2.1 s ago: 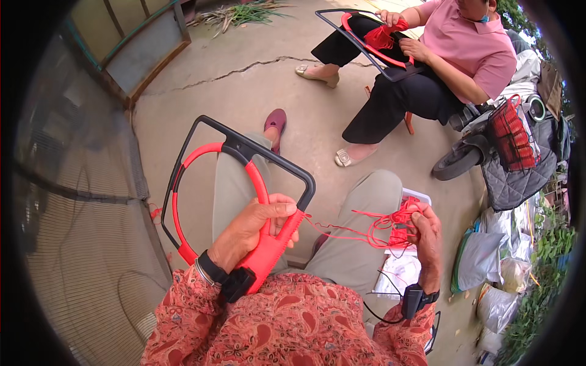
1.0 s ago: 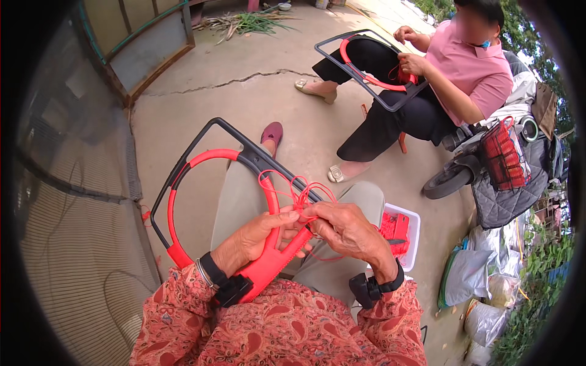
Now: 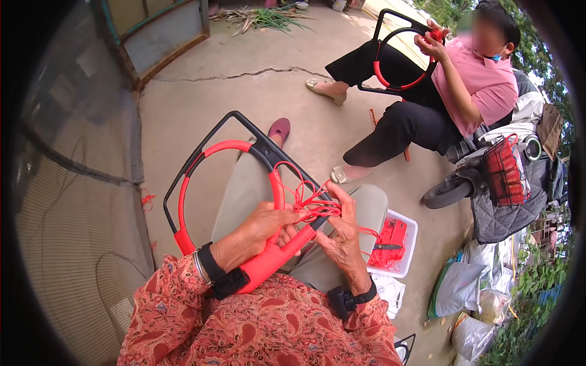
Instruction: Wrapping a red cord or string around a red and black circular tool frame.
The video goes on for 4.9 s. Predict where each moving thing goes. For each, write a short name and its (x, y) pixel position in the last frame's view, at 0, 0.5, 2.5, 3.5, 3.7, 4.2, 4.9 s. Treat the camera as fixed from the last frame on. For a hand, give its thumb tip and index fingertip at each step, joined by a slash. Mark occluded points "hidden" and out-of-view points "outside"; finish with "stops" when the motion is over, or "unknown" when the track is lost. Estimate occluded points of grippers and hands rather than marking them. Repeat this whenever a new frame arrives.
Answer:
red and black circular tool frame: (274, 177) (273, 176) (263, 174) (262, 175) (266, 176) (270, 179) (266, 175)
bundle of red cord: (316, 205) (312, 203) (324, 231) (316, 250) (325, 257) (325, 262) (320, 258)
left hand: (301, 212)/(304, 218) (299, 213)/(306, 216) (295, 220)/(297, 215) (296, 221)/(301, 214) (299, 227)/(301, 222) (298, 228)/(302, 224) (288, 229)/(299, 218)
right hand: (311, 230)/(313, 212) (309, 219)/(313, 210) (316, 233)/(317, 229) (313, 244)/(315, 258) (320, 248)/(322, 262) (315, 254)/(318, 267) (311, 252)/(314, 265)

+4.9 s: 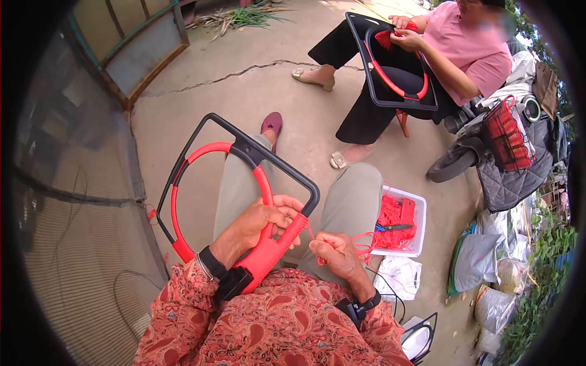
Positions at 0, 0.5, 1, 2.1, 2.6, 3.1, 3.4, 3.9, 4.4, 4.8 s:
bundle of red cord: (324, 249) (334, 248) (373, 195) (336, 193) (292, 196) (293, 199) (295, 199) (295, 199) (303, 201) (356, 191)
left hand: (287, 223)/(297, 211) (289, 220)/(295, 210) (290, 220)/(294, 211) (288, 213)/(295, 208) (289, 208)/(295, 198) (290, 205)/(298, 197) (284, 202)/(293, 195) (287, 204)/(297, 194) (292, 210)/(306, 198) (291, 209)/(303, 193)
right hand: (313, 244)/(320, 257) (327, 236)/(331, 251) (366, 193)/(369, 183) (350, 185)/(340, 184) (294, 198)/(285, 192) (301, 204)/(292, 188) (339, 220)/(340, 203) (325, 216)/(327, 195) (305, 209)/(309, 197) (361, 187)/(344, 188)

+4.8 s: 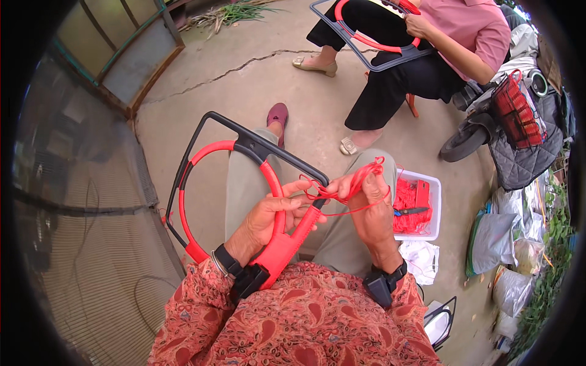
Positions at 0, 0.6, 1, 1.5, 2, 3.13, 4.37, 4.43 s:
red and black circular tool frame: (266, 168) (240, 167) (252, 167) stops
bundle of red cord: (363, 178) (403, 222) (370, 205) (400, 209) (336, 206) (341, 209) (352, 195) (341, 197)
left hand: (298, 201)/(309, 184) (276, 194)/(283, 188) (286, 197)/(294, 191) (281, 194)/(288, 189) (285, 196)/(294, 189) (283, 209)/(297, 197) (283, 207)/(284, 196) (283, 207)/(284, 196)
right hand: (367, 173)/(349, 176) (446, 218)/(444, 223) (357, 210)/(356, 204) (409, 211)/(412, 214) (330, 208)/(332, 202) (325, 213)/(333, 228) (334, 196)/(326, 199) (322, 200)/(317, 203)

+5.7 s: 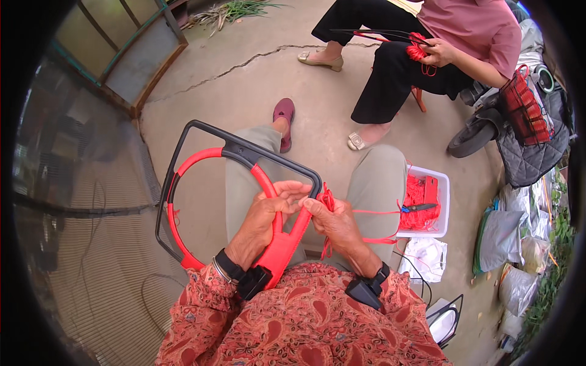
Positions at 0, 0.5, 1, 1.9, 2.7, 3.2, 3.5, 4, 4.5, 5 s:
red and black circular tool frame: (256, 170) (262, 170) (265, 169) (264, 167) (269, 170) (272, 169) (270, 170) (272, 169) (268, 172) (264, 170)
bundle of red cord: (327, 199) (341, 191) (342, 192) (337, 211) (324, 180) (312, 200) (324, 196) (325, 185) (323, 186) (417, 199)
left hand: (291, 207)/(301, 185) (295, 209)/(307, 188) (308, 208)/(311, 203) (308, 207)/(312, 204) (309, 208)/(314, 201) (311, 202)/(319, 200) (308, 203)/(313, 204) (310, 207)/(320, 202) (306, 216)/(320, 204) (302, 210)/(315, 198)
right hand: (310, 199)/(306, 206) (323, 191)/(328, 205) (323, 195)/(329, 204) (330, 225)/(331, 228) (339, 179)/(338, 173) (316, 197)/(317, 192) (338, 204)/(335, 176) (353, 149)/(355, 138) (318, 209)/(310, 192) (443, 205)/(435, 203)

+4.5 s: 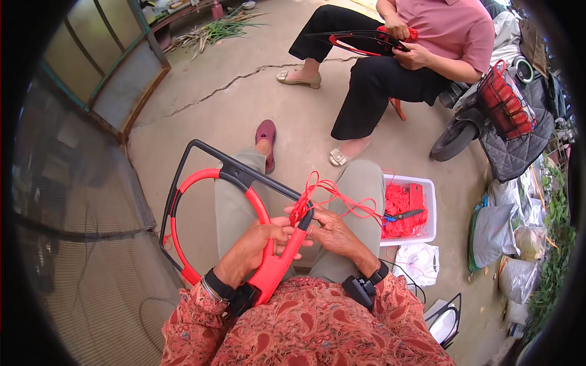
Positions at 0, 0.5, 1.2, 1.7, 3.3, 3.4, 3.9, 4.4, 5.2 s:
bundle of red cord: (304, 205) (398, 208) (365, 221) (380, 221) (328, 250) (328, 253) (345, 228) (322, 247) (361, 203)
left hand: (290, 235)/(303, 222) (285, 229)/(298, 216) (281, 230)/(292, 217) (277, 231)/(289, 220) (287, 226)/(295, 217) (288, 227)/(295, 217) (287, 229)/(288, 224) (288, 227)/(293, 218) (290, 229)/(293, 225)
right hand: (301, 227)/(292, 211) (425, 211)/(416, 210) (379, 218)/(369, 206) (389, 218)/(386, 220) (314, 244)/(319, 253) (313, 250)/(320, 259) (335, 227)/(333, 223) (307, 240)/(312, 252) (369, 196)/(364, 201)

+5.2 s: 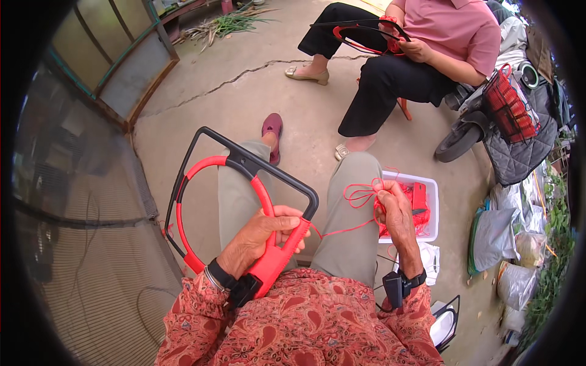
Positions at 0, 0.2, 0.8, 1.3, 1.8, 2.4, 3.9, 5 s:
bundle of red cord: (368, 196) (355, 182) (302, 206) (341, 185) (289, 199) (292, 203) (383, 215) (409, 214)
left hand: (296, 219)/(299, 216) (297, 220)/(299, 216) (297, 206)/(301, 204) (290, 203)/(298, 204) (294, 208)/(302, 208) (296, 208)/(301, 202) (279, 198)/(294, 208) (278, 201)/(291, 200)
right hand: (376, 190)/(371, 195) (353, 182)/(351, 177) (313, 218)/(314, 183) (359, 188)/(357, 183) (310, 209)/(305, 207) (317, 251)/(306, 245) (413, 210)/(408, 212) (416, 223)/(415, 218)

